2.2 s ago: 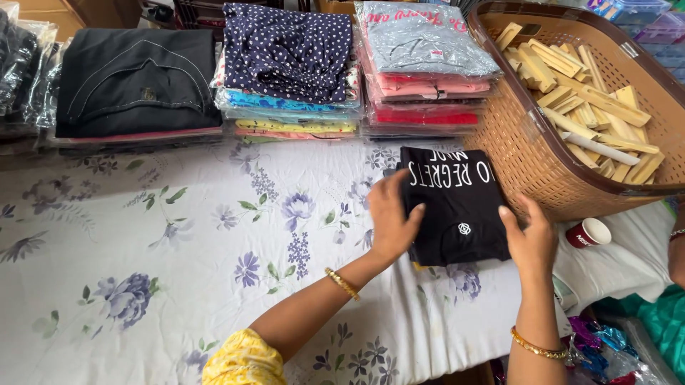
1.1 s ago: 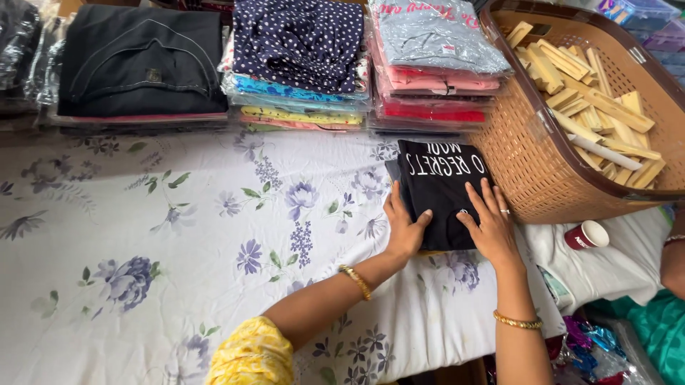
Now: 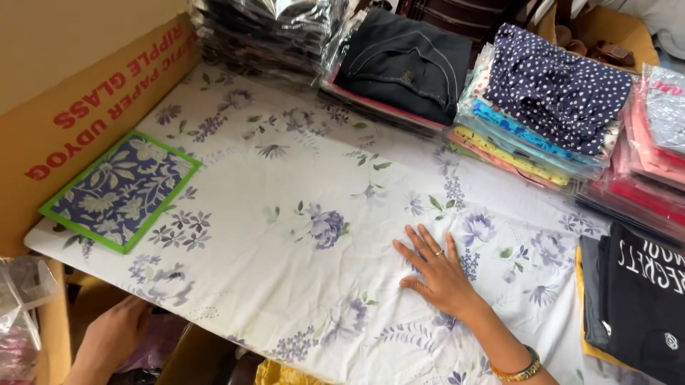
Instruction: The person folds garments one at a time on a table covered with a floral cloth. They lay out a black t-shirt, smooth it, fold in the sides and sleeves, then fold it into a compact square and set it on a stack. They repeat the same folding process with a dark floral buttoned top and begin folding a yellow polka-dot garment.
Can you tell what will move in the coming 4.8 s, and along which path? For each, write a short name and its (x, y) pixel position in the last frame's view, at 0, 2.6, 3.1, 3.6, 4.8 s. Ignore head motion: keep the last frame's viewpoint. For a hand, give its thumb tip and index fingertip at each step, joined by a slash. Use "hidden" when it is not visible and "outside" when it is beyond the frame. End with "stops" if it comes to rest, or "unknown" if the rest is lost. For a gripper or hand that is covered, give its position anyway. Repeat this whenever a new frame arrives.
dark blue floral buttoned top: hidden hidden hidden (373, 169) (428, 242)
right hand: (398, 284)/(395, 242) (394, 275)/(395, 243) (394, 278)/(394, 245) (398, 273)/(402, 232) (456, 228)/(478, 188)

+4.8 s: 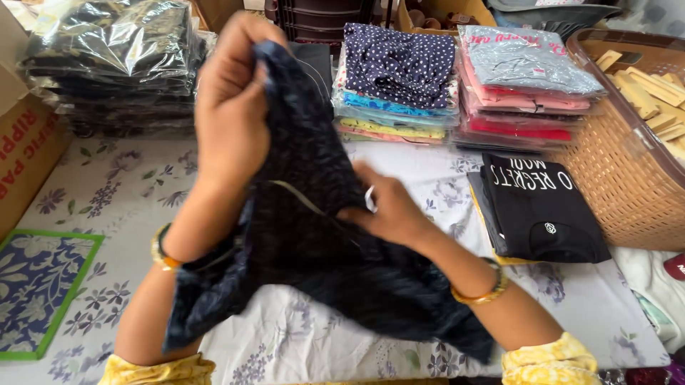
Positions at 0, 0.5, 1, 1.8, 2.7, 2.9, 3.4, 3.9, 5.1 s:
dark blue floral buttoned top: (310, 230) (266, 126) (311, 175) (307, 211) (312, 212) (307, 215) (302, 225) (303, 233) (285, 234)
right hand: (344, 209)/(348, 168) (496, 110)/(502, 96) (571, 96)/(575, 90) (418, 322)/(384, 291) (444, 212)/(442, 189) (439, 243)/(445, 202) (455, 258)/(453, 229) (426, 222)/(420, 208) (450, 269)/(433, 257)

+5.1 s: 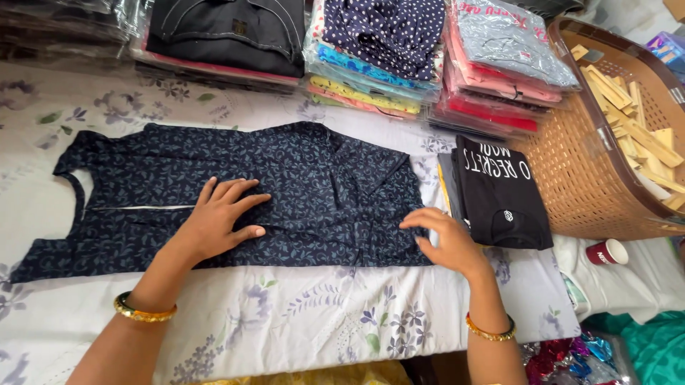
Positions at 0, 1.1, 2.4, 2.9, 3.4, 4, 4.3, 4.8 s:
dark blue floral buttoned top: (246, 198) (243, 198) (279, 219) (261, 211) (255, 209) (238, 213) (246, 209) (261, 214)
left hand: (263, 233)/(266, 197) (180, 140)/(181, 120) (248, 179)/(265, 170) (319, 235)/(355, 202) (330, 233)/(351, 199) (333, 224)/(341, 194) (318, 202)/(331, 176) (133, 168)/(112, 143)
right hand: (417, 242)/(402, 230) (384, 158)/(382, 153) (414, 220)/(415, 210) (406, 190)/(407, 175) (355, 227)/(355, 193) (398, 198)/(400, 185) (387, 195)/(389, 170) (384, 201)/(402, 170)

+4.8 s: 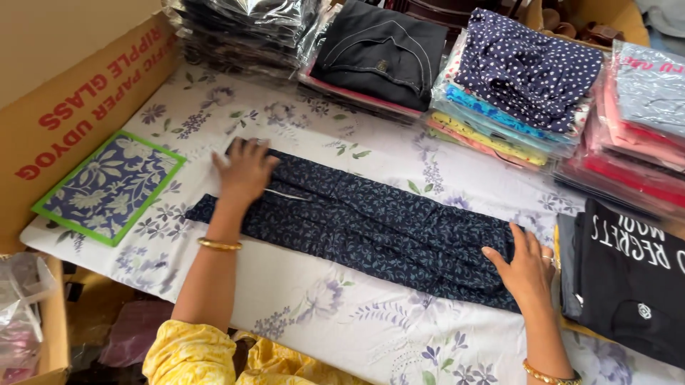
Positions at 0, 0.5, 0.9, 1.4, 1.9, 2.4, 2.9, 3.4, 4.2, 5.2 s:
dark blue floral buttoned top: (359, 227) (364, 219) (344, 218) (317, 209) (322, 209) (342, 216) (329, 225) (327, 221) (314, 211) (462, 165)
left hand: (275, 163)/(266, 142) (236, 147)/(241, 128) (390, 186)/(406, 183) (397, 226)/(390, 174) (415, 241)/(424, 208) (439, 255)/(442, 214) (342, 205)/(373, 188) (291, 228)/(275, 195) (250, 206)/(243, 193) (397, 161)/(405, 147)
right hand: (485, 250)/(514, 223) (492, 252)/(520, 223) (483, 243)/(501, 207) (405, 232)/(410, 202) (434, 217)/(441, 199) (448, 233)/(466, 184) (378, 206)/(390, 159) (335, 175)/(329, 156) (286, 156)/(293, 146) (509, 194)/(524, 181)

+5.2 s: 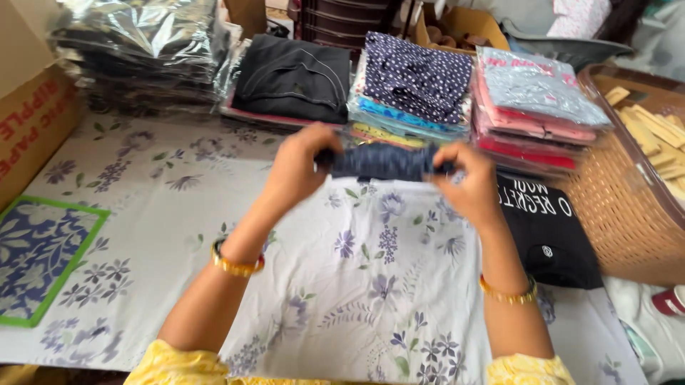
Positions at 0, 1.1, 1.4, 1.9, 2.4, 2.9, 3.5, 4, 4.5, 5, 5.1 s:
dark blue floral buttoned top: (383, 163) (372, 228) (371, 228) (373, 225) (376, 221) (376, 223) (374, 224) (371, 225) (376, 218) stops
left hand: (328, 169)/(332, 155) (345, 175)/(346, 160) (325, 186)/(332, 175) (336, 215)/(347, 181) (336, 192)/(347, 181) (342, 196)/(350, 177) (351, 188)/(361, 163) (381, 202)/(382, 178) (400, 269)/(417, 234) (410, 222)/(427, 211) (407, 230)/(424, 220)
right hand: (426, 180)/(434, 167) (414, 188)/(416, 177) (421, 212)/(411, 188) (417, 233)/(398, 200) (424, 224)/(412, 199) (413, 211)/(417, 191) (395, 208)/(406, 180) (375, 214)/(384, 188) (438, 253)/(431, 227) (414, 265)/(419, 225) (410, 271)/(414, 234)

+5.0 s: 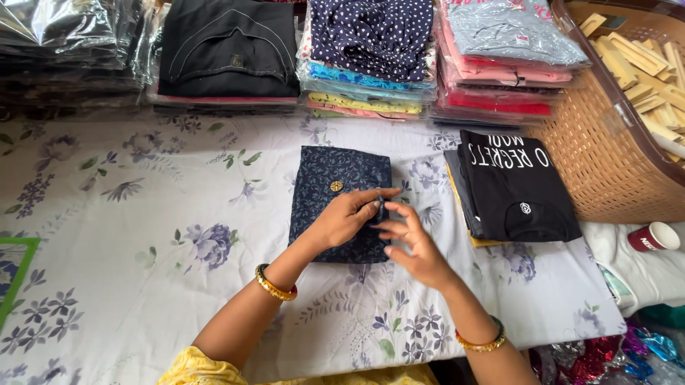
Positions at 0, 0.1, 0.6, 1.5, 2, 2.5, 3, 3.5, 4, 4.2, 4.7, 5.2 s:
left hand: (378, 207)/(396, 191) (377, 216)/(394, 202) (370, 254)/(378, 230) (295, 224)/(296, 198) (337, 174)/(340, 154) (347, 177)/(342, 153) (280, 218)/(289, 204) (291, 229)/(301, 198) (294, 220)/(303, 184) (295, 218)/(302, 183) (286, 233)/(308, 217) (281, 244)/(301, 234)
right hand: (389, 250)/(390, 207) (386, 256)/(386, 216) (397, 219)/(393, 205) (384, 243)/(380, 232) (352, 188)/(359, 158) (343, 191)/(350, 158) (396, 219)/(392, 197) (381, 233)/(378, 208) (383, 233)/(380, 209) (384, 234)/(381, 210) (394, 234)/(380, 214) (392, 245)/(390, 245)

